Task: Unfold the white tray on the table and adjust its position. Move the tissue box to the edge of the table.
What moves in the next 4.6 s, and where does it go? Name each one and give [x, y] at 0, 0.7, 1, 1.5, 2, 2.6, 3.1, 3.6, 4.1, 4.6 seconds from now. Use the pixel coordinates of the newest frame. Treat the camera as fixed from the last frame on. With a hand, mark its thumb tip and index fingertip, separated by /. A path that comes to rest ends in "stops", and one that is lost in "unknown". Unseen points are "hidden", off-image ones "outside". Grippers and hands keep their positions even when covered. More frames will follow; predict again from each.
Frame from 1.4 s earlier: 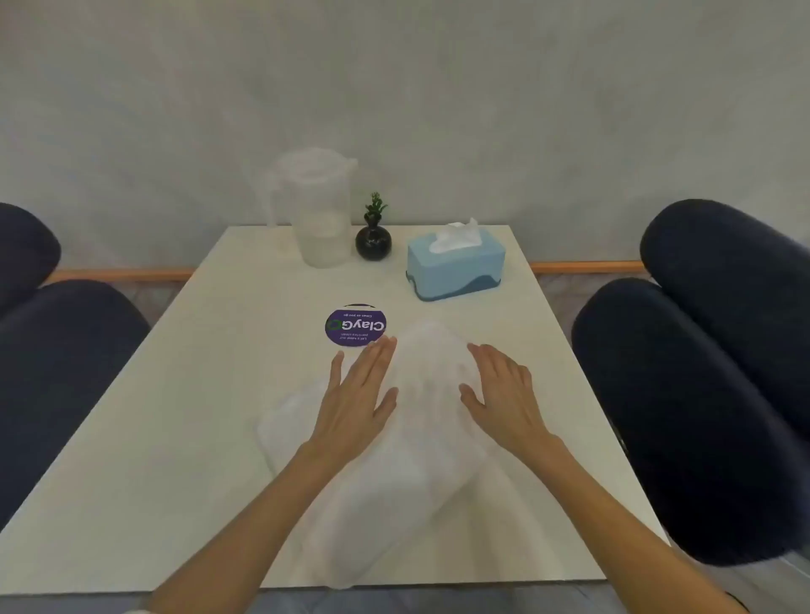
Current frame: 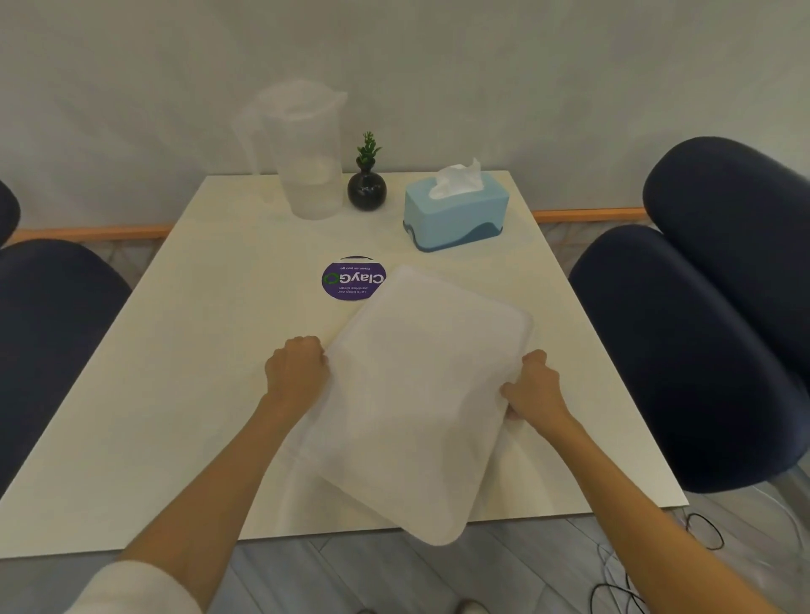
white plastic tray: [414, 386] [481, 372] [491, 376] [486, 377] [482, 379] [500, 384] stops
light blue tissue box: [456, 210] [456, 210] [456, 210] [456, 210] [456, 210] [456, 210] [458, 208] [465, 200] [469, 179] [468, 172]
left hand: [316, 353]/[313, 356] [395, 385]/[391, 385] [427, 391]/[420, 393] [434, 400]/[429, 400] [441, 402]/[438, 404] [454, 315]/[446, 314] [426, 197]/[403, 209] [439, 185]/[426, 194] [444, 162]/[438, 174] [444, 155]/[438, 167]
right hand: [508, 388]/[520, 366] [578, 337]/[573, 333] [594, 338]/[587, 340] [594, 339]/[585, 336] [601, 341]/[593, 339] [568, 272]/[562, 262] [503, 189]/[515, 171] [499, 184]/[506, 178] [498, 164]/[506, 162] [497, 159]/[504, 158]

